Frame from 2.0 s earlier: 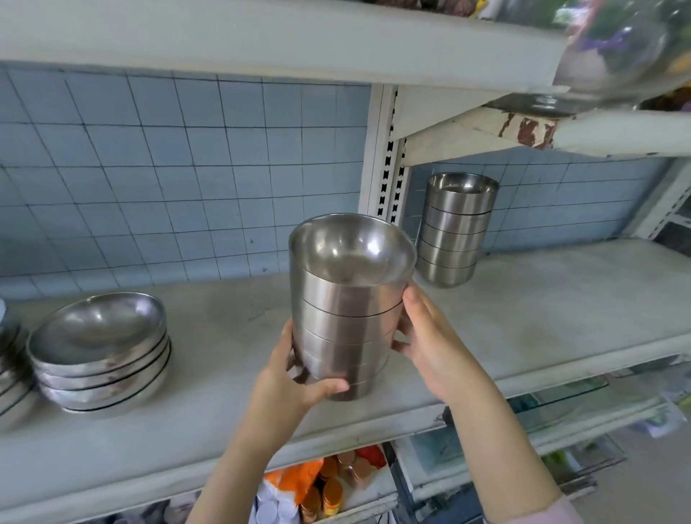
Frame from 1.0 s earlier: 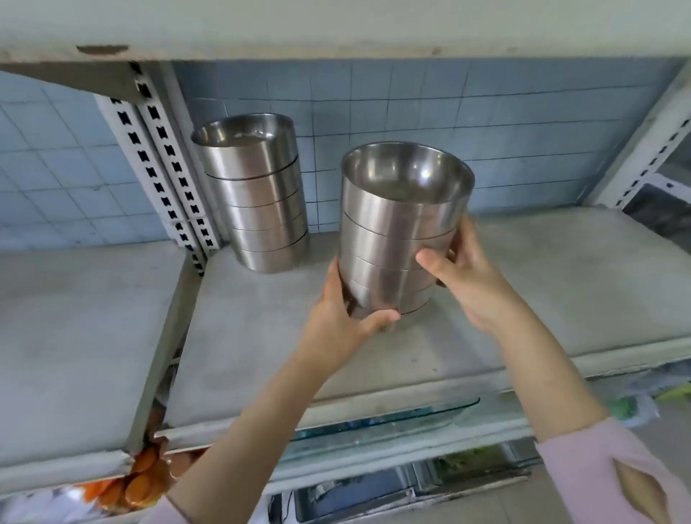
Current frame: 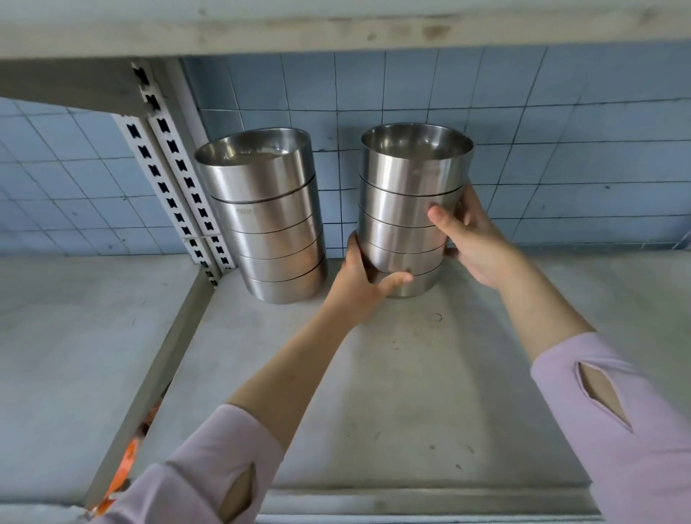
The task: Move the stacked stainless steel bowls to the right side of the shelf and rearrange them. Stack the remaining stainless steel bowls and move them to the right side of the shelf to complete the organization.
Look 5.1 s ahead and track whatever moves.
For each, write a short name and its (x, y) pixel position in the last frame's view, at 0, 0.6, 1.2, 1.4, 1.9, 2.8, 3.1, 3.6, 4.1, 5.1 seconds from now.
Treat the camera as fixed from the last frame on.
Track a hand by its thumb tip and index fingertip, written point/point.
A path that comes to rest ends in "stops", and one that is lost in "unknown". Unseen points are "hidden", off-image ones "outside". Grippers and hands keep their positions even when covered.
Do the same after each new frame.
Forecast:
tall stack of straight-sided steel bowls: (412, 207) (406, 220) stops
left hand: (415, 276)/(365, 236) (121, 429)/(122, 365) outside outside outside outside outside outside outside unknown
right hand: (423, 206)/(432, 173) (259, 370)/(292, 321) outside outside outside outside outside outside outside unknown

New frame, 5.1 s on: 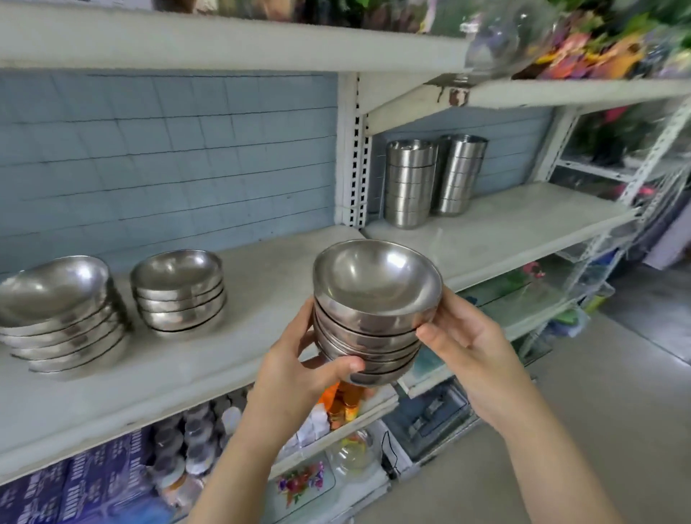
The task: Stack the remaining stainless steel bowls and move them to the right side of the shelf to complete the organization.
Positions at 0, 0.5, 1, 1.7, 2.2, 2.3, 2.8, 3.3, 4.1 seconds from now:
short stack of rounded steel bowls: (374, 311) (466, 232) (511, 199) (502, 180) (495, 175) stops
left hand: (361, 365)/(332, 294) (461, 262)/(434, 229) (510, 217)/(483, 200) (508, 199)/(487, 187) (496, 198)/(477, 188) (496, 197)/(473, 188) (496, 217)/(482, 208) (421, 344)/(393, 329) outside
right hand: (417, 331)/(416, 273) (489, 246)/(487, 217) (528, 205)/(521, 194) (515, 182)/(504, 175) (513, 172)/(496, 170) (513, 171)/(492, 171) (519, 196)/(514, 185) (432, 283)/(414, 261) outside

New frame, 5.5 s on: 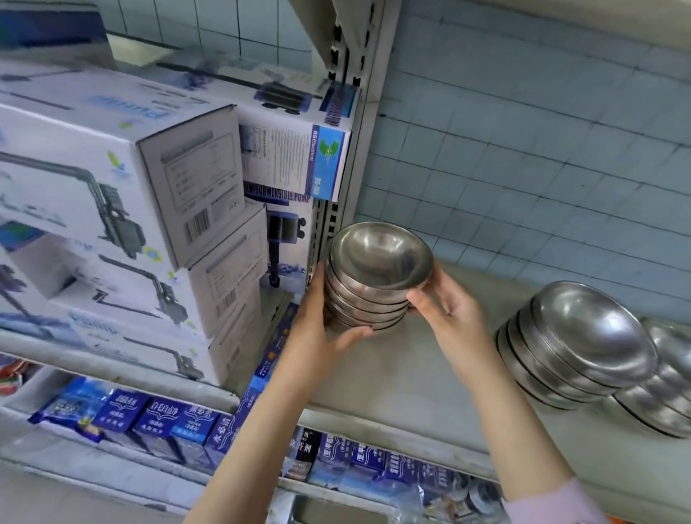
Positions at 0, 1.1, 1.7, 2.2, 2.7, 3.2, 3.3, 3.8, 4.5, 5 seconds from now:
short stack of rounded steel bowls: (374, 276) (375, 282) (444, 318) outside outside outside outside outside outside outside
left hand: (380, 328)/(325, 257) (382, 333)/(327, 262) (437, 388)/(390, 294) outside outside outside outside outside outside outside
right hand: (402, 289)/(412, 252) (407, 294)/(412, 258) (496, 345)/(488, 280) outside outside outside outside outside outside outside

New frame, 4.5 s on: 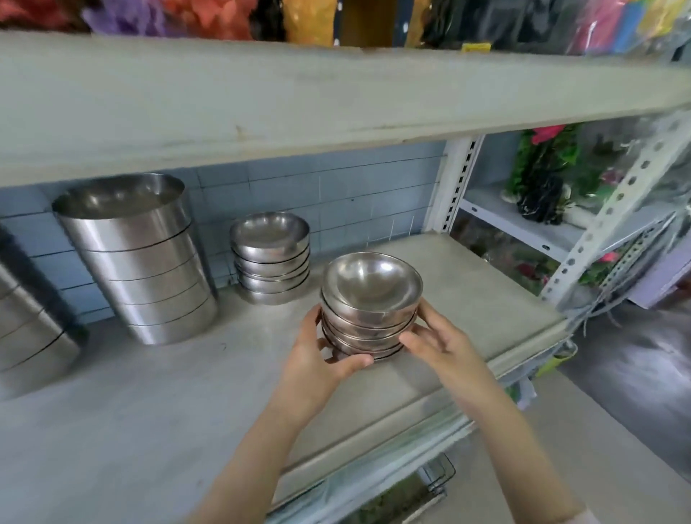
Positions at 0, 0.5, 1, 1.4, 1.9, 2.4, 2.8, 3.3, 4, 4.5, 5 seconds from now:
short stack of rounded steel bowls: (369, 306) (365, 251) (359, 238) stops
left hand: (373, 358)/(337, 301) (382, 288)/(341, 259) (371, 274)/(332, 260) (376, 266)/(320, 254) (306, 419)/(278, 388) unknown
right hand: (397, 335)/(405, 290) (396, 266)/(388, 241) (388, 248)/(380, 228) (388, 243)/(375, 228) (388, 324)/(375, 290) unknown

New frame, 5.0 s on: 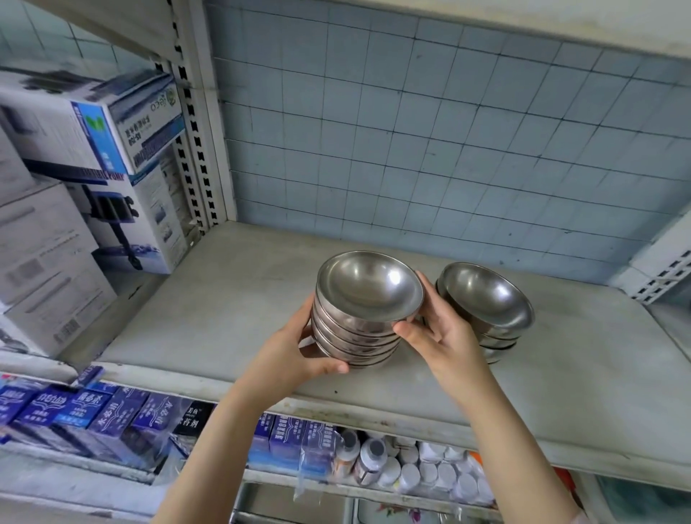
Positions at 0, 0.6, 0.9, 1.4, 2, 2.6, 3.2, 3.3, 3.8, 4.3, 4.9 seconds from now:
short stack of rounded steel bowls: (363, 308) (360, 310) (393, 311) outside outside outside outside outside outside outside outside
left hand: (348, 371)/(328, 295) (347, 376)/(331, 301) (375, 388)/(348, 288) outside outside outside outside outside outside outside outside
right hand: (394, 329)/(405, 277) (383, 338)/(407, 271) (438, 347)/(477, 256) outside outside outside outside outside outside outside outside

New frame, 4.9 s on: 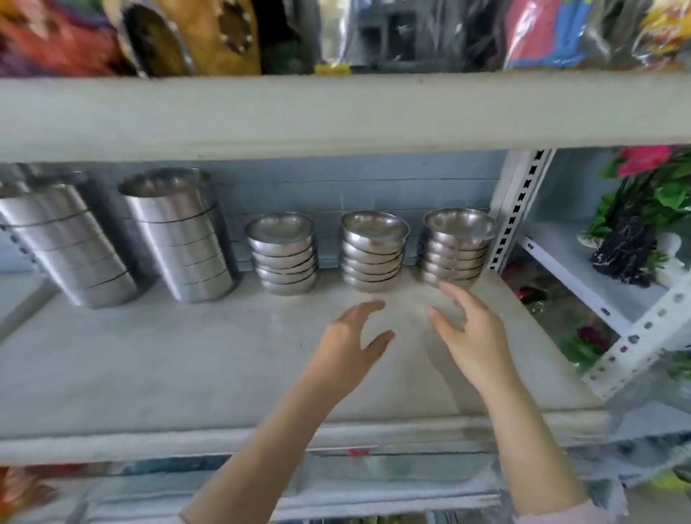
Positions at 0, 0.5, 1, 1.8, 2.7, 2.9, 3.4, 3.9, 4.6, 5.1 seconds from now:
stack of four rounded steel bowls: outside outside outside outside outside outside outside (4, 418) (330, 339) (465, 320)
left hand: (390, 332)/(382, 301) outside outside outside outside outside outside outside (297, 375)/(300, 317) (457, 368)/(428, 312)
right hand: (430, 309)/(437, 281) outside outside outside outside outside outside outside/(15, 391) (327, 382)/(364, 316) (497, 348)/(505, 288)

